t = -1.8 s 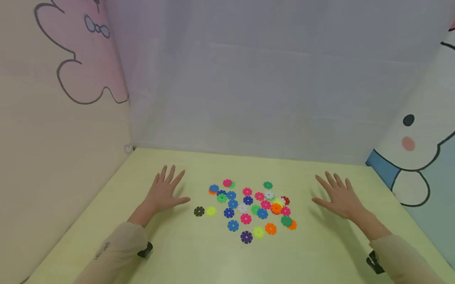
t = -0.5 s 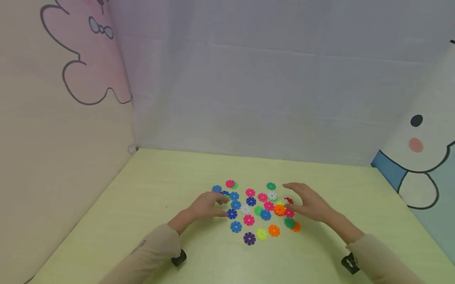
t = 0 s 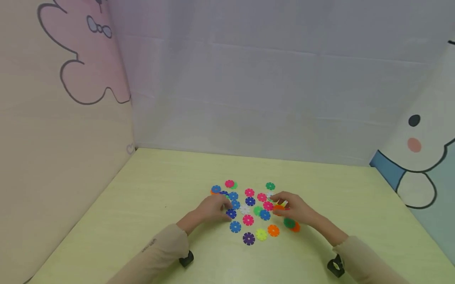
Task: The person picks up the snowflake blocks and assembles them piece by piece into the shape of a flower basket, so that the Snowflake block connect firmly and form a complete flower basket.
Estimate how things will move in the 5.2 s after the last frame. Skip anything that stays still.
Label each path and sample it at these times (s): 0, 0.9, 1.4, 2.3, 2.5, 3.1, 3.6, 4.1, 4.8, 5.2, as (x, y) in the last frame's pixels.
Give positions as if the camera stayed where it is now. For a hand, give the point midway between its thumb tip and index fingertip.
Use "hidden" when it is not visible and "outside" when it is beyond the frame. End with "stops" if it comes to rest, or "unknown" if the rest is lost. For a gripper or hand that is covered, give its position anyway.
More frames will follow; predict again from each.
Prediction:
dark blue snowflake block: (231, 213) (231, 213) (233, 212) (241, 205) (240, 204) (241, 204) (243, 205) (244, 203) (236, 202) (243, 200)
light blue snowflake block: (265, 215) (265, 214) (264, 211) (253, 200) (250, 200) (250, 201) (249, 202) (249, 200) (243, 198) (248, 197)
left hand: (231, 215) (231, 215) (232, 209) (241, 201) (241, 201) (240, 201) (242, 202) (244, 200) (236, 199) (241, 198)
right hand: (271, 207) (262, 216) (262, 212) (251, 202) (250, 202) (249, 202) (248, 203) (250, 201) (257, 211) (257, 208)

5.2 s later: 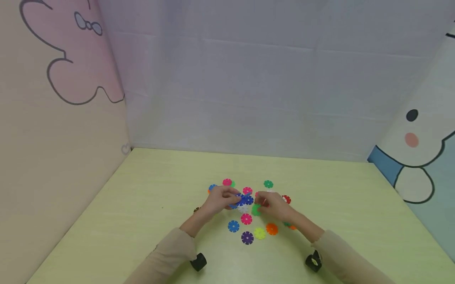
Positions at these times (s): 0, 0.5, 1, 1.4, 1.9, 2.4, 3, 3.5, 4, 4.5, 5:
light green snowflake block: (256, 210) (252, 200) (251, 198) (253, 198) (252, 199) (250, 198) (246, 198) (248, 195) stops
orange snowflake block: (272, 229) (272, 229) (272, 229) (272, 229) (272, 229) (272, 229) (272, 229) (260, 208) (253, 199) stops
right hand: (255, 207) (251, 200) (250, 199) (251, 199) (249, 200) (252, 199) (269, 230) (258, 209) (251, 200) (249, 201) (246, 201)

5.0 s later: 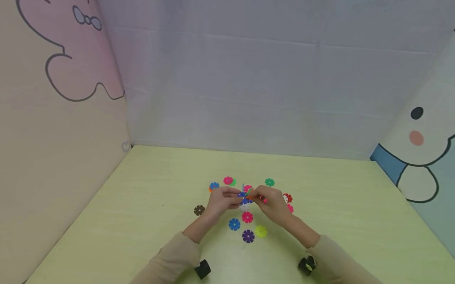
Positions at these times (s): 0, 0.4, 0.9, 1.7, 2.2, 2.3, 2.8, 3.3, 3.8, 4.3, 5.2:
dark blue snowflake block: (243, 196) (236, 196) (233, 194) (243, 195) (244, 196) (244, 196) (246, 195) (250, 205) (241, 204) (238, 206) (249, 202)
light blue snowflake block: (243, 189) (235, 188) (230, 188) (239, 187) (241, 189) (240, 188) (241, 189) hidden hidden hidden hidden
light green snowflake block: (249, 191) (240, 191) (236, 187) (246, 188) (247, 187) (246, 187) (248, 187) (245, 195) (235, 195) (227, 198) (242, 193)
orange snowflake block: (252, 197) (245, 196) (241, 190) (251, 191) (252, 192) (252, 192) (254, 190) (248, 192) (242, 195) (239, 197) hidden
yellow snowflake block: (261, 231) (261, 231) (261, 232) (255, 198) (253, 199) (253, 199) (254, 196) (253, 199) (248, 199) (246, 200) (256, 195)
dark green snowflake block: hidden hidden hidden hidden hidden hidden hidden hidden (290, 219) (289, 217) (260, 200)
left hand: (240, 195) (234, 196) (230, 192) (240, 193) (241, 195) (242, 195) (242, 195) (246, 194) (238, 196) (235, 199) (243, 192)
right hand: (248, 199) (255, 205) (260, 232) (255, 199) (252, 200) (252, 200) (254, 198) (257, 203) (278, 209) (286, 217) (259, 200)

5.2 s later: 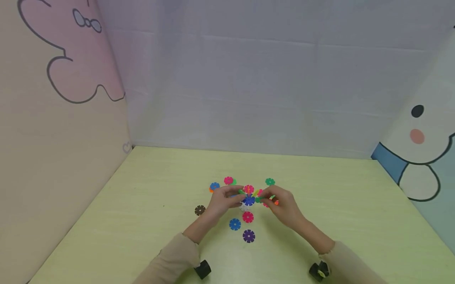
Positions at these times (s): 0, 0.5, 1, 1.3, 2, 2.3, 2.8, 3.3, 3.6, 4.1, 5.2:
dark blue snowflake block: (249, 201) (249, 201) (254, 201) (248, 205) (236, 197) (240, 194) (245, 195) (243, 195) (243, 195) (245, 196) (238, 205)
light green snowflake block: (242, 192) (243, 193) (246, 194) (239, 197) (226, 192) (230, 189) (235, 189) (233, 190) (232, 190) (235, 193) (223, 200)
orange snowflake block: hidden hidden (250, 190) (245, 194) (231, 189) (235, 186) (240, 186) (238, 186) (237, 186) (240, 188) (230, 198)
yellow snowflake block: (256, 194) (257, 195) (251, 193) (247, 192) (238, 189) (243, 186) (248, 186) (246, 187) (245, 187) (246, 188) (236, 195)
dark green snowflake block: (259, 200) (258, 200) (261, 199) (257, 202) (243, 193) (247, 190) (253, 188) (251, 189) (250, 189) (251, 190) (242, 198)
orange snowflake block: (295, 222) (295, 222) (295, 222) (295, 222) (291, 220) (272, 206) (255, 195) (252, 195) (252, 195) (251, 196) (247, 204)
left hand: (243, 192) (244, 192) (248, 190) (243, 196) (230, 189) (233, 188) (237, 186) (237, 186) (235, 187) (239, 189) (236, 197)
right hand: (259, 200) (258, 201) (261, 200) (268, 204) (288, 221) (270, 208) (254, 196) (252, 197) (251, 197) (250, 198) (281, 199)

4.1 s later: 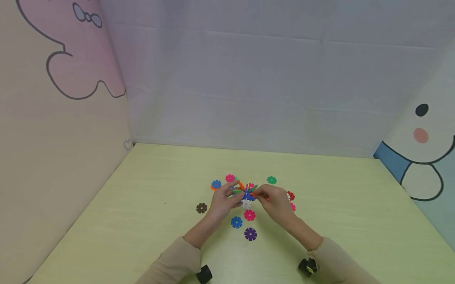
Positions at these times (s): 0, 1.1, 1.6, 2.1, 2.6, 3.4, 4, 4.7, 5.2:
dark blue snowflake block: (247, 194) (240, 204) (242, 204) (246, 194) (245, 195) (249, 195) (240, 197) (245, 197) (246, 195)
light green snowflake block: (237, 192) (225, 198) (227, 198) hidden hidden hidden hidden hidden hidden
orange snowflake block: (242, 186) (232, 196) (234, 196) (236, 189) (235, 188) hidden hidden hidden hidden
yellow snowflake block: (248, 186) (238, 193) (239, 194) (241, 186) (240, 186) (242, 187) (233, 190) (237, 190) (237, 189)
dark green snowflake block: (254, 189) (244, 196) (245, 196) (248, 185) (247, 185) (249, 186) (238, 187) (242, 186) (242, 186)
orange snowflake block: (254, 195) (249, 202) (250, 201) (254, 189) (253, 188) (257, 189) (245, 190) (250, 190) (250, 187)
yellow snowflake block: (283, 198) (283, 198) (280, 196) (258, 195) (253, 196) (257, 194) (247, 197) (253, 195) (254, 191)
orange snowflake block: (279, 209) (279, 209) (279, 209) (279, 209) hidden hidden (278, 211) (262, 201) (256, 198)
right hand: (252, 196) (283, 198) (281, 195) (260, 197) (256, 198) (258, 196) (275, 208) (261, 203) (255, 200)

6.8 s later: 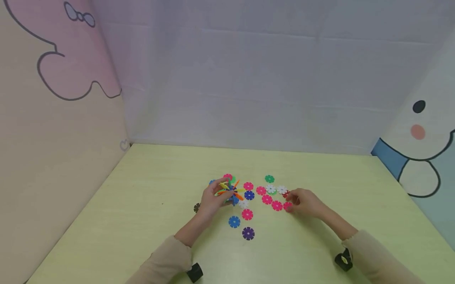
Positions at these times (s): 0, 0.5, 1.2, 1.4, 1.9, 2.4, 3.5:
dark blue snowflake block: (232, 191) (236, 191) (241, 195) stops
yellow snowflake block: (224, 186) (229, 186) (234, 188) (234, 188) (232, 186) (236, 185) (231, 191)
dark green snowflake block: (232, 182) (234, 181) (240, 185) (240, 185) (238, 184) (242, 184) (237, 188)
orange snowflake block: (237, 185) (242, 184) (244, 186) (245, 186) (246, 187) (248, 187) (243, 191)
yellow snowflake block: (240, 190) (244, 190) (249, 196) stops
orange snowflake block: (240, 197) (243, 198) (246, 203) (246, 203) (244, 202) (246, 202) (245, 206)
pink snowflake block: (288, 207) (277, 192) (254, 182) (253, 183) (250, 183) (252, 184) (249, 187)
left hand: (230, 185) (233, 185) (238, 187) (238, 188) (239, 182) (243, 183) (242, 190)
right hand: (285, 205) (272, 192) (250, 181) (249, 182) (246, 181) (249, 182) (276, 206)

